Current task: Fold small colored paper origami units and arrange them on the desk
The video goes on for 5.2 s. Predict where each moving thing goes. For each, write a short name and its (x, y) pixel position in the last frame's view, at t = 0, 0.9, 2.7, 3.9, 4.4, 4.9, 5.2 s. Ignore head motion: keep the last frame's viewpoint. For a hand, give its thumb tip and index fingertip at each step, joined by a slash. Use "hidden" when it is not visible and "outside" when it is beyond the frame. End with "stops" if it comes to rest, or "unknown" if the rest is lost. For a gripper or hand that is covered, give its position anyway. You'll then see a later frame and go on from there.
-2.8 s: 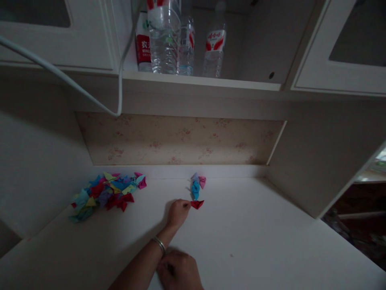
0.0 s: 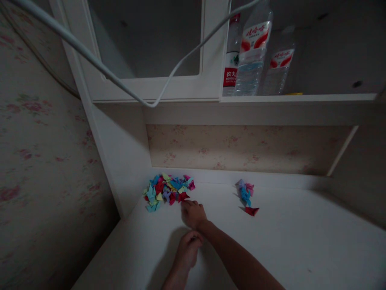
red origami boat: hidden (234, 246) (236, 236) (258, 222) stops
left hand: (203, 239)/(201, 241) (234, 245)/(232, 245) (230, 244)/(227, 245) (230, 244)/(228, 247) (229, 247)/(228, 249) (228, 245)/(228, 248) (222, 239)/(223, 242)
right hand: (185, 210)/(181, 205) (248, 246)/(242, 239) (250, 239)/(247, 238) unknown

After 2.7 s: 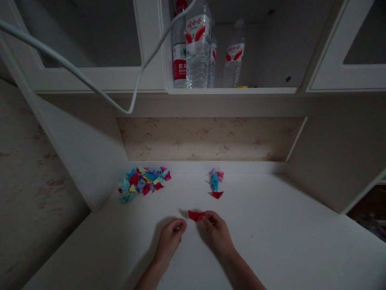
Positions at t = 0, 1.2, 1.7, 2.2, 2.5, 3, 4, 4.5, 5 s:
red origami boat: (197, 216) (221, 203) stops
red origami boat: (158, 186) (158, 186) (158, 186) (158, 186) (158, 186) (159, 186) (220, 217) (224, 210) (222, 210)
left hand: (187, 222)/(187, 223) (187, 222)/(187, 225) (186, 224)/(187, 227) (186, 223)/(187, 226) (181, 219)/(183, 222) (153, 189)/(159, 184) (215, 214)/(216, 215) (217, 207)/(220, 205) (216, 209)/(219, 202)

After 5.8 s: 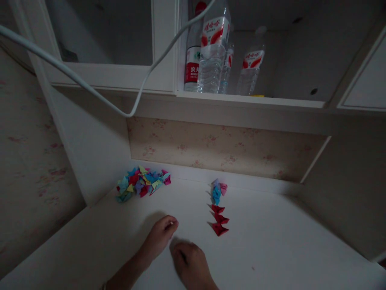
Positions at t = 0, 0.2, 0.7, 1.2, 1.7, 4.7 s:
left hand: (178, 222)/(179, 227) (173, 232)/(171, 237) (174, 234)/(171, 240) (174, 235)/(171, 240) (174, 237)/(171, 240) (167, 229)/(167, 234)
right hand: (180, 251)/(173, 258) (180, 249)/(174, 257) (179, 247)/(175, 258) (179, 249)/(175, 259) (178, 251)/(175, 261) (160, 187)/(158, 185)

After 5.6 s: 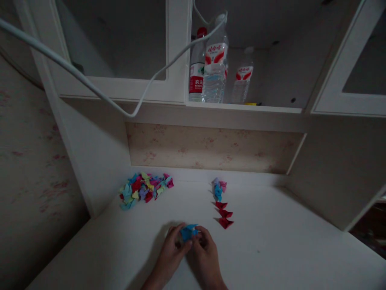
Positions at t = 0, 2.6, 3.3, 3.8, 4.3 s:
blue origami piece: (189, 232) (183, 243) (190, 232) stops
right hand: (192, 236)/(192, 230) (187, 239)/(183, 238) (192, 231)/(188, 234) stops

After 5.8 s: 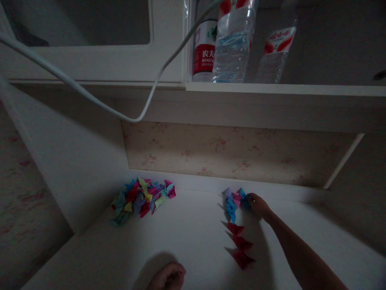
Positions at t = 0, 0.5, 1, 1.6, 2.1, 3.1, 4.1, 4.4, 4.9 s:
light green origami boat: (159, 201) (159, 201) (159, 201) (159, 201) (160, 201) (197, 276) (201, 280) (201, 281) (200, 278)
right hand: (250, 198)/(246, 197) (254, 201)/(251, 198) (272, 226)/(270, 222) outside outside (207, 285)/(200, 276) (213, 283)/(205, 285) (212, 284)/(205, 284) (212, 281)/(204, 279)

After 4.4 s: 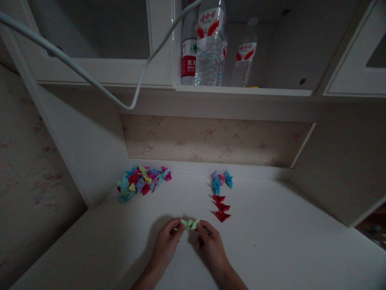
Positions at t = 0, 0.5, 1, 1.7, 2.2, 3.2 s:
light green origami boat: (191, 224) (190, 223) (188, 216) (235, 199) (234, 199) (231, 198)
left hand: (185, 223)/(186, 223) (186, 224)/(185, 226) (185, 220)/(184, 220) (229, 194)/(229, 199) (227, 194)/(227, 197) (184, 226)/(185, 225)
right hand: (198, 223)/(193, 227) (197, 223)/(193, 225) (200, 220)/(198, 228) (198, 226)/(192, 227) (198, 229)/(192, 227) (192, 225)/(190, 236)

